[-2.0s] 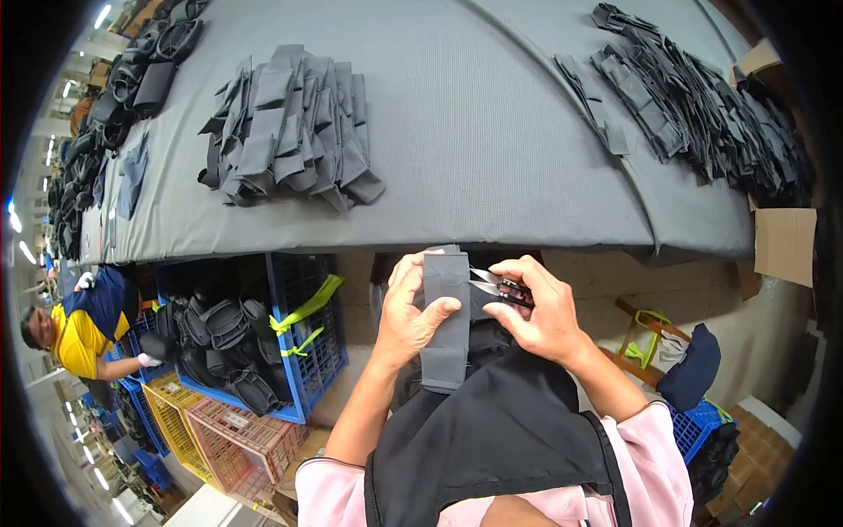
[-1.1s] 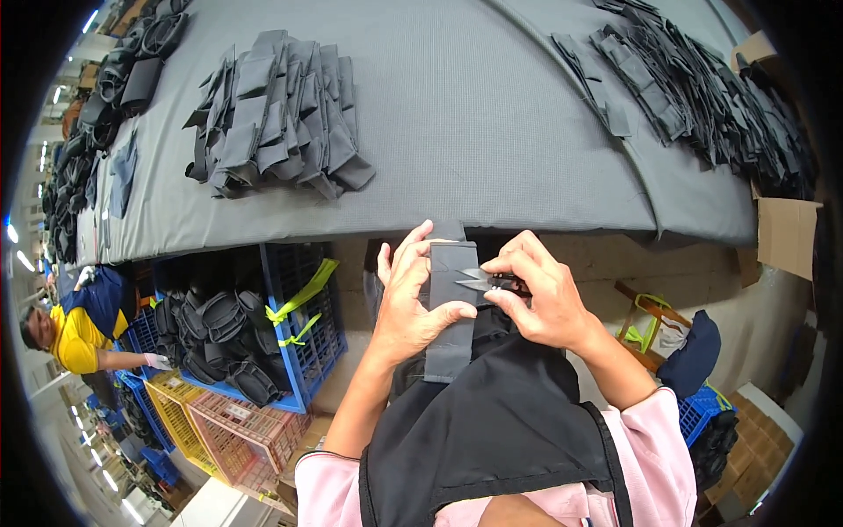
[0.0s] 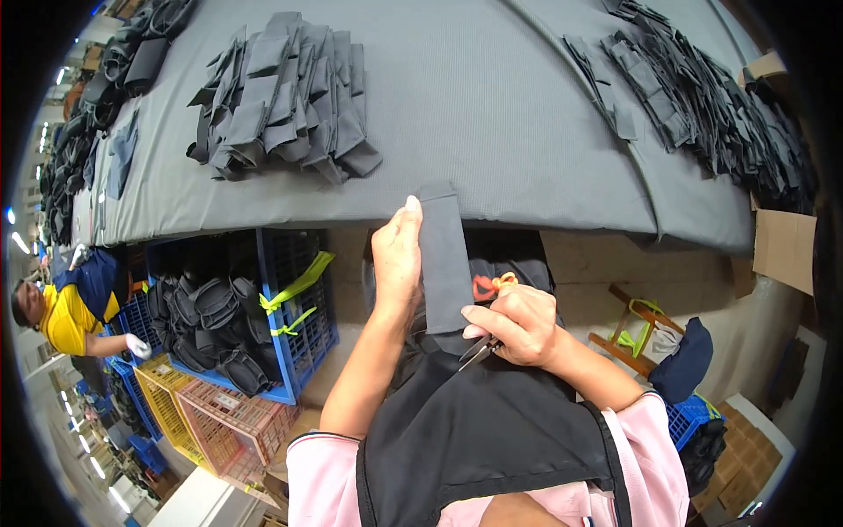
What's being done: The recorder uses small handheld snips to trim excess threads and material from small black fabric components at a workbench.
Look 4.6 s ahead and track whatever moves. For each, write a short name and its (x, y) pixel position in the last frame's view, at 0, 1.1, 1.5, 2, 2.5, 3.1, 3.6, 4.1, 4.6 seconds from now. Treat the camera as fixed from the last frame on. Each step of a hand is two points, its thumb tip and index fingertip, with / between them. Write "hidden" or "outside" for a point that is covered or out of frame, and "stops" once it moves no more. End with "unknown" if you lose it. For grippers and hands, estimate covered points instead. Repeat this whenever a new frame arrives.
small thread snips with orange cord: (482, 349) (520, 261) (510, 258) (495, 260) (503, 260) (491, 271) (514, 267) (498, 279) (510, 301)
dark gray stitched fabric strip: (444, 266) (456, 268) (462, 272) (460, 269) (459, 268) (466, 284) (449, 281) (450, 288) (456, 289)
left hand: (411, 197)/(419, 236) (455, 262)/(452, 263) (464, 265)/(462, 268) (471, 271)/(461, 276) (472, 269)/(456, 277) (459, 261)/(439, 287) (439, 248)/(437, 271) (436, 253)/(451, 250) (438, 251)/(446, 267)
right hand: (467, 322)/(469, 311) (505, 268)/(520, 241) (503, 267)/(513, 245) (489, 268)/(497, 242) (491, 268)/(500, 246) (485, 275)/(485, 248) (498, 276)/(507, 252) (484, 291)/(486, 267) (500, 309)/(506, 286)

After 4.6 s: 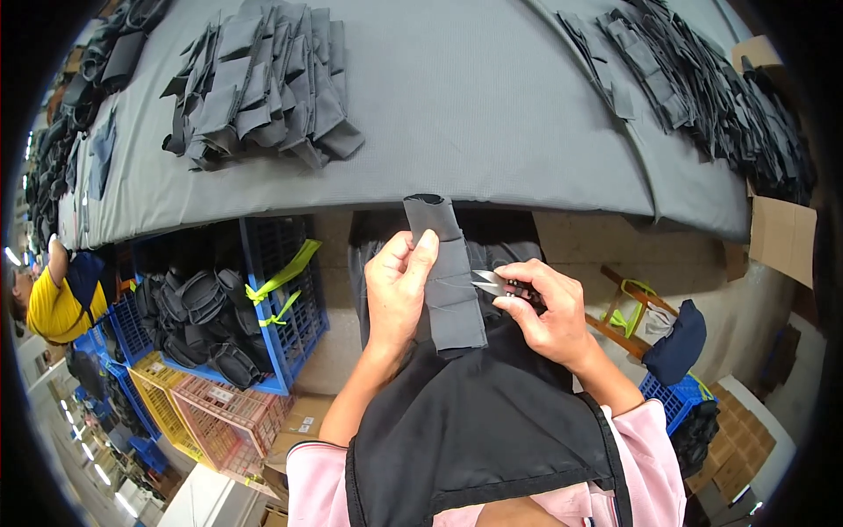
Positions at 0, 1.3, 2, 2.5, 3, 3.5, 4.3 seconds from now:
small thread snips with orange cord: (507, 287) (491, 290) (484, 288) (497, 285) (501, 281) (522, 308) (530, 288)
left hand: (430, 235)/(438, 252) (443, 237)/(429, 271) (457, 242)/(441, 273) (447, 240)/(436, 273) (438, 237)/(456, 239) (440, 232)/(450, 242) (426, 239)/(439, 227)
right hand: (496, 296)/(503, 272) (492, 302)/(492, 280) (499, 299)/(488, 276) (504, 292)/(499, 271) (500, 294)/(493, 274) (507, 314)/(503, 282) (500, 283)/(499, 287)

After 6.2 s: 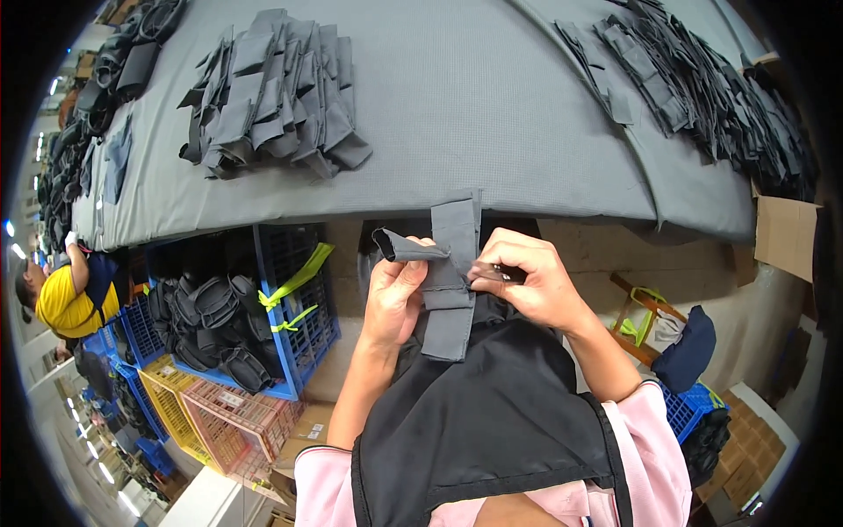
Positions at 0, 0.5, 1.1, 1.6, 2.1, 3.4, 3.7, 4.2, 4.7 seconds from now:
small thread snips with orange cord: (501, 273) (653, 260) (501, 272) (489, 293) (538, 297) (617, 99) (532, 183) (516, 180) (505, 189)
dark gray stitched fabric strip: (449, 277) (442, 267) (457, 273) (459, 278) (454, 237) (362, 62) stops
dark gray stitched fabric strip: (594, 72) (594, 72) (594, 72) (594, 72) (594, 72) (575, 61) (475, 137) (480, 185) (480, 187)
left hand: (415, 255)/(426, 257) (407, 248)/(420, 236) (438, 239)/(448, 243) (443, 240)/(434, 271) (433, 290)/(456, 277) (421, 136)/(428, 116) (506, 157)/(464, 127) (494, 232)/(467, 171) (471, 204)/(462, 172)
right hand: (477, 284)/(479, 273) (626, 272)/(632, 278) (485, 292)/(486, 256) (487, 302)/(490, 278) (505, 307)/(505, 271) (588, 91)/(602, 87) (502, 175)/(513, 170) (481, 203)/(493, 185) (500, 205)/(495, 173)

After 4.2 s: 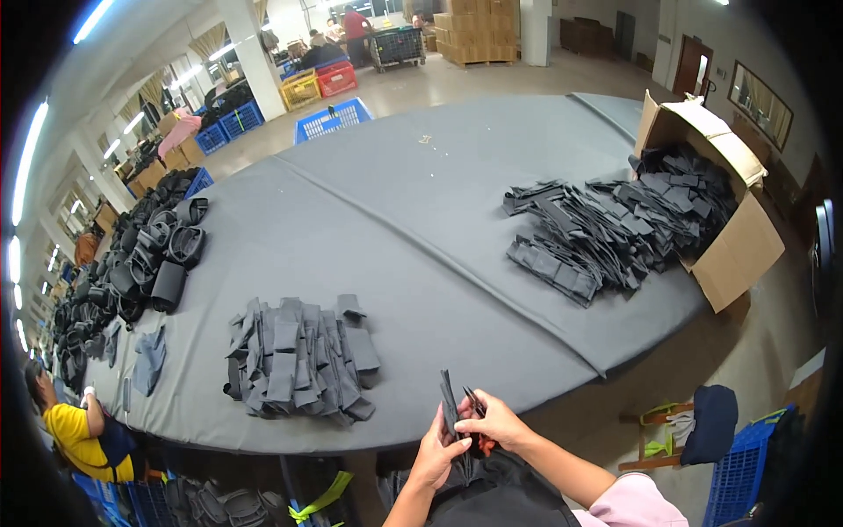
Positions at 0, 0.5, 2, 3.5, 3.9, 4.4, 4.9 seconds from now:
small thread snips with orange cord: (476, 404) (473, 411) (460, 453) (466, 480) (469, 479) (496, 480) (487, 457)
dark gray stitched fabric strip: (452, 415) (454, 416) (435, 482) (435, 497) (434, 496) (450, 485) (455, 459)
left hand: (470, 442)/(445, 405) (451, 427)/(441, 408) (423, 435)/(446, 457) (448, 449)/(459, 476) (446, 449)/(457, 475) (454, 453)/(452, 468) (465, 486)/(452, 461)
right hand: (455, 426)/(462, 412) (473, 422)/(464, 402) (475, 458)/(460, 446) (486, 472)/(469, 474) (487, 475)/(471, 469) (483, 487)/(480, 481) (476, 459)/(475, 454)

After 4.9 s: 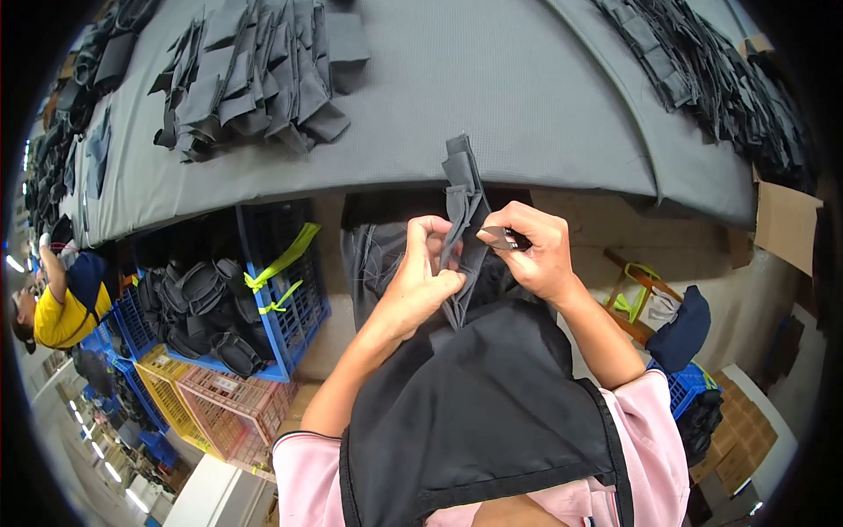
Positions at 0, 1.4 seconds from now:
small thread snips with orange cord: (506, 238) (495, 265)
dark gray stitched fabric strip: (464, 231) (442, 196)
left hand: (461, 276)/(450, 229) (452, 261)/(421, 200)
right hand: (488, 236)/(490, 228) (497, 275)/(494, 253)

